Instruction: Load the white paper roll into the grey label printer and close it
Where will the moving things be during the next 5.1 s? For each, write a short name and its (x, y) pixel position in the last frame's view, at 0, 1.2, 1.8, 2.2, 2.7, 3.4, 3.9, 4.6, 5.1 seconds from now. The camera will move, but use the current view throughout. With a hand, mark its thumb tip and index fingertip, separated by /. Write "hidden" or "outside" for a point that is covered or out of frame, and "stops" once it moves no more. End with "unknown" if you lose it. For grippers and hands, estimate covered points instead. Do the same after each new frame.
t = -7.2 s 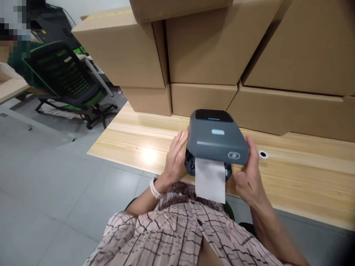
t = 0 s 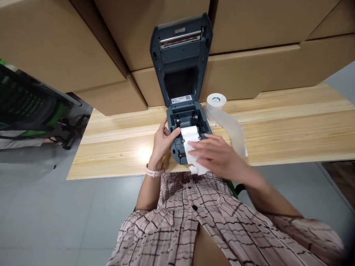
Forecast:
grey label printer: (185, 111) (191, 129) (190, 130) (190, 130) (193, 126) (185, 107) stops
small white paper roll: (189, 133) hidden hidden hidden (189, 133) (189, 133) (189, 132) (307, 105) (238, 117)
left hand: (181, 128)/(172, 117) (180, 150)/(187, 136) (207, 165)/(205, 171) (167, 160)/(174, 175) (166, 135)/(164, 131) (180, 128)/(170, 114) (179, 129)/(169, 114) (176, 129)/(168, 113) (175, 130)/(169, 113)
right hand: (199, 152)/(189, 147) (203, 138)/(205, 114) (205, 139)/(204, 122) (194, 152)/(190, 141) (218, 122)/(211, 75) (192, 62)/(188, 51) (191, 127)/(187, 130) (315, 105)/(288, 87) (234, 124)/(234, 116)

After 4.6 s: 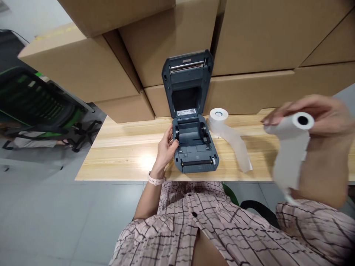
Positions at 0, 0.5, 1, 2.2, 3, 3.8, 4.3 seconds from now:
large white paper roll: (218, 120) (218, 120) (218, 120) (190, 135) stops
small white paper roll: (297, 125) (240, 131) stops
left hand: (180, 139)/(174, 123) (180, 140)/(174, 124) (178, 140)/(174, 122) (177, 141)/(172, 122) (178, 140)/(176, 127) (198, 157)/(204, 150) (205, 171)/(208, 155)
right hand: (305, 126)/(282, 108) (236, 138)/(237, 130) (223, 126)/(214, 112) (186, 145)/(183, 134) (193, 166)/(184, 156) (191, 177)/(188, 171) (209, 180)/(198, 178)

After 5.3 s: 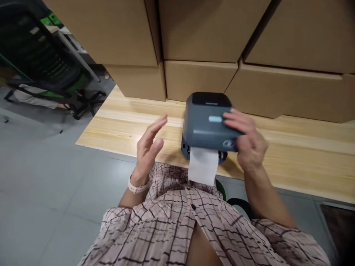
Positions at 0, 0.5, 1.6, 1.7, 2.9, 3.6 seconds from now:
grey label printer: (210, 127) (207, 130) (208, 129) (208, 129) (212, 122) (209, 106)
left hand: (167, 141)/(171, 124) (195, 141)/(187, 123) (203, 180)/(196, 193) (198, 176)/(190, 189) (181, 116)/(184, 105) (188, 128)/(186, 113)
right hand: (241, 133)/(224, 120) (217, 151)/(229, 125) (216, 151)/(211, 140) (213, 152)/(208, 141) (249, 114)/(259, 76) (214, 91)/(212, 78)

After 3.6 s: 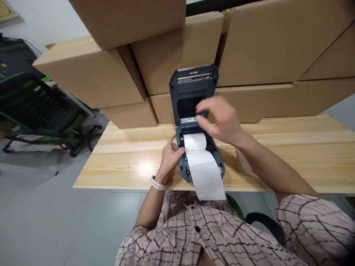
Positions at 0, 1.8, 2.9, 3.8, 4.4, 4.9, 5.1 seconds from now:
small white paper roll: hidden (242, 140) (196, 151) (196, 149) stops
left hand: (182, 148)/(178, 134) (181, 149)/(178, 133) (182, 148)/(178, 132) (182, 149)/(179, 133) (187, 146)/(178, 133) stops
right hand: (195, 116)/(191, 105) (245, 145)/(237, 140) (194, 150)/(185, 146) (212, 194)/(193, 159) (208, 175)/(192, 169) (208, 177)/(193, 169) (206, 179)/(193, 171)

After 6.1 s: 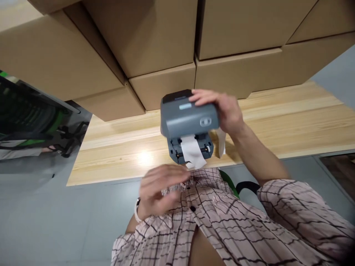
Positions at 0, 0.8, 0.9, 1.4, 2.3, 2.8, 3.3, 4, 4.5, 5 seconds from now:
grey label printer: (189, 124) (187, 130) (187, 130) (187, 132) (184, 111) (181, 109) stops
large white paper roll: (209, 104) (209, 104) (209, 104) (209, 104) (209, 104) (209, 104) (209, 104) (209, 104) (205, 103) (183, 124)
small white paper roll: (188, 138) (188, 138) (188, 138) (188, 138) (188, 138) (185, 131) (185, 132) (232, 123) (233, 123) hidden
left hand: (179, 181)/(189, 168) (189, 162)/(172, 143) (195, 172)/(188, 159) (192, 169)/(192, 165) (178, 128)/(167, 114) (177, 129)/(166, 113) (172, 133)/(162, 113) stops
right hand: (219, 94)/(191, 103) (199, 135)/(203, 109) (199, 135)/(202, 110) (195, 145)/(186, 139) (197, 106)/(208, 63) (185, 116)/(180, 119) (185, 134)/(173, 129) (231, 125)/(224, 110) (207, 109)/(199, 98) (185, 136)/(176, 124)

